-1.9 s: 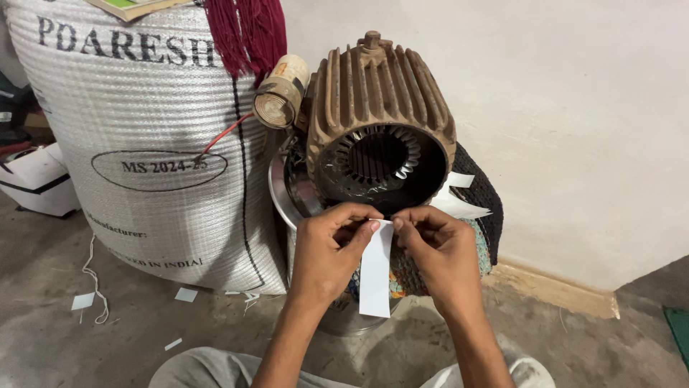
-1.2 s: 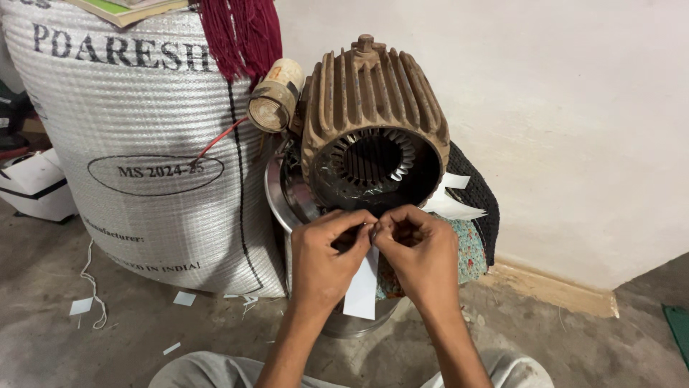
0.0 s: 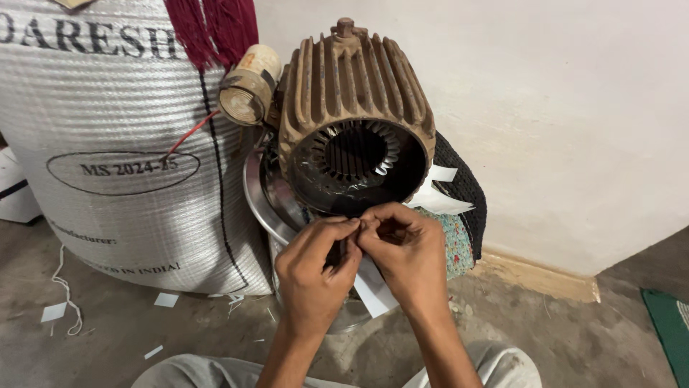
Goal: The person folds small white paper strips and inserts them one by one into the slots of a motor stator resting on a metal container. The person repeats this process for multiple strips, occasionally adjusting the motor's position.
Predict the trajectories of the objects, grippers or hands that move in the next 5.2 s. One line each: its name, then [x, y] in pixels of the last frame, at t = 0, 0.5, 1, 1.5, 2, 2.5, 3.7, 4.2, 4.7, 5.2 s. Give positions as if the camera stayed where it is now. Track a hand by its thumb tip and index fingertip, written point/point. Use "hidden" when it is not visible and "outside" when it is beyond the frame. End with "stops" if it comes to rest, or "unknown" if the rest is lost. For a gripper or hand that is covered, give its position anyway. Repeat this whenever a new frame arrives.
white paper strip: [370, 280] [358, 281] [343, 270] [340, 277] [357, 278] [364, 280] [357, 302] [359, 286] [358, 279] [362, 280]
left hand: [354, 237]/[349, 224] [351, 233]/[344, 223] [347, 223]/[351, 211] [346, 223]/[350, 221] [345, 225]/[347, 213] [354, 216]/[359, 217] [362, 250]/[363, 232] [364, 232]/[363, 219] [361, 229]/[357, 211] [361, 234]/[357, 219]
right hand: [360, 230]/[361, 223] [368, 227]/[365, 227] [369, 224]/[364, 222] [364, 236]/[367, 236] [372, 222]/[368, 223] [377, 218]/[373, 223] [373, 251]/[374, 237] [376, 234]/[380, 228] [374, 230]/[373, 221] [371, 233]/[375, 224]

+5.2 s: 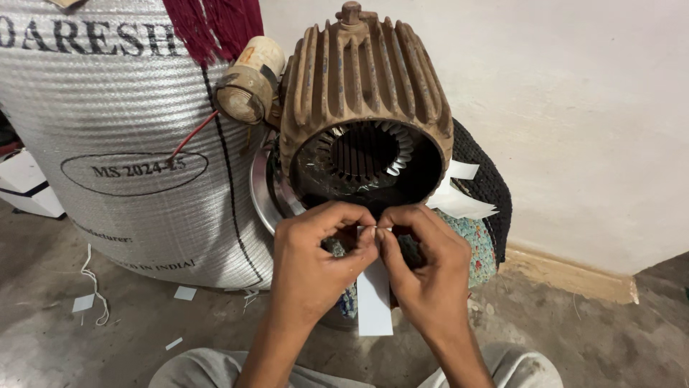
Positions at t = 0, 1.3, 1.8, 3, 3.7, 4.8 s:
white paper strip: [374, 283] [372, 288] [369, 288] [372, 307] [374, 286] [372, 261]
left hand: [373, 235]/[369, 220] [381, 234]/[382, 218] [381, 234]/[383, 222] [385, 253]/[370, 252] [381, 238]/[377, 226] [376, 206]/[377, 201]
right hand: [384, 234]/[389, 224] [399, 239]/[399, 235] [390, 240]/[394, 231] [389, 253]/[393, 244] [395, 232]/[395, 227] [416, 223]/[406, 215]

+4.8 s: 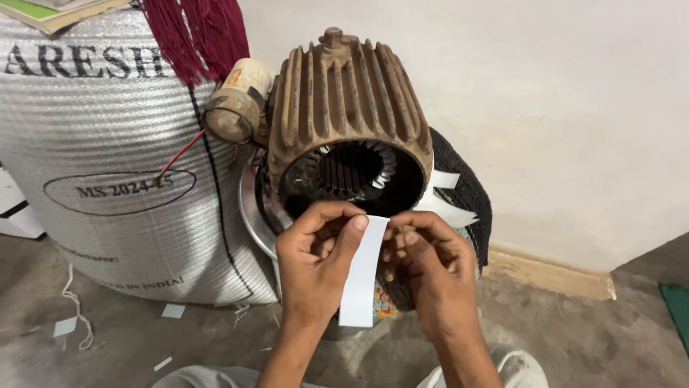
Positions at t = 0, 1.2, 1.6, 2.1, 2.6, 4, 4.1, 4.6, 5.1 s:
white paper strip: [362, 271] [366, 301] [364, 289] [376, 250] [362, 279] [354, 271] [356, 274] [365, 281] [373, 291]
left hand: [364, 218]/[365, 212] [384, 269]/[387, 267] [386, 256]/[384, 257] [341, 245]/[344, 236] [360, 237]/[358, 228] [358, 230]/[358, 224] [358, 230]/[359, 221] [361, 232]/[361, 224] [364, 231]/[361, 230]
right hand: [403, 232]/[394, 225] [403, 246]/[398, 246] [412, 243]/[401, 246] [412, 258]/[411, 248] [376, 238]/[372, 225] [369, 229]/[365, 222] [370, 232]/[368, 224] [374, 234]/[375, 226] [378, 233]/[378, 231]

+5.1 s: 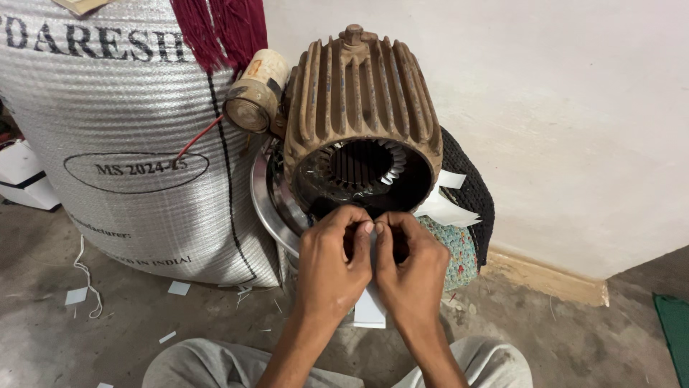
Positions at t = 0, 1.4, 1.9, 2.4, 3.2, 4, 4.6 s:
white paper strip: [372, 282] [363, 287] [365, 282] [361, 276] [355, 267] [369, 239] [340, 266]
left hand: [368, 225]/[365, 223] [361, 245]/[355, 235] [361, 239]/[366, 234] [367, 232]/[365, 226] [346, 241]/[338, 237] [373, 249]/[365, 235] [316, 212]/[303, 206]
right hand: [382, 227]/[382, 225] [374, 240]/[381, 233] [384, 242]/[390, 239] [383, 234]/[387, 231] [385, 216]/[383, 216] [386, 248]/[386, 236] [372, 289]/[380, 288]

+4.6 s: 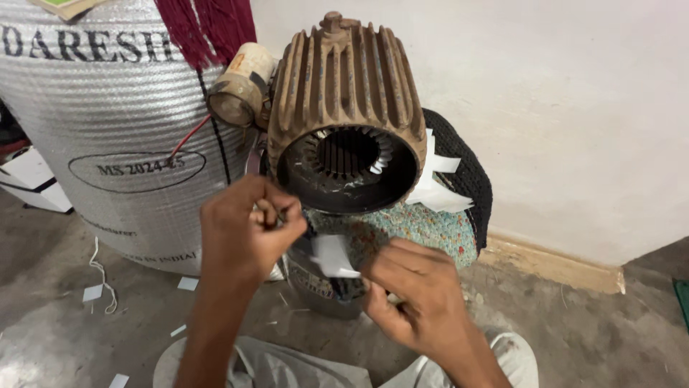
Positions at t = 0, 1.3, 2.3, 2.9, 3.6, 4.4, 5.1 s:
white paper strip: [335, 257] [344, 229] [349, 248] [362, 223] [362, 217] [354, 213] [364, 205]
left hand: [312, 204]/[298, 198] [376, 254]/[370, 247] [366, 267]/[367, 261] [369, 234]/[366, 233] [383, 237]/[379, 231] [395, 240]/[389, 236] [384, 226]/[377, 216]
right hand: [367, 279]/[375, 277] [387, 243]/[389, 239] [379, 239]/[384, 239] [380, 238]/[379, 224] [394, 231]/[392, 231] [415, 231]/[409, 220] [393, 224]/[398, 222]

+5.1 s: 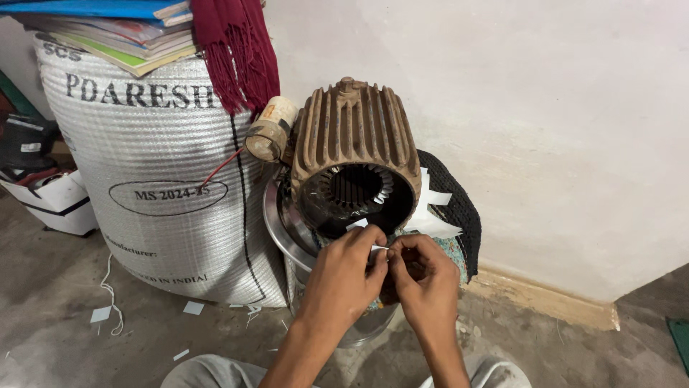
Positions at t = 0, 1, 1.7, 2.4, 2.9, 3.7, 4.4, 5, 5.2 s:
white paper strip: [366, 234] [381, 237] [365, 243] [391, 247] [387, 252] [387, 260] [395, 289] [402, 315] [424, 334]
left hand: [385, 252]/[378, 244] [372, 255]/[376, 235] [368, 262]/[360, 261] [350, 245]/[350, 239] [347, 238]/[342, 225] [404, 256]/[400, 235] [406, 298]/[390, 286] [392, 268]/[381, 262] [378, 262]/[377, 249]
right hand: [393, 252]/[397, 250] [390, 251]/[394, 249] [398, 249]/[398, 248] [409, 247]/[407, 244] [424, 257]/[412, 240] [419, 262]/[424, 250] [416, 289]/[423, 286] [425, 308]/[433, 315] [448, 314]/[459, 336]

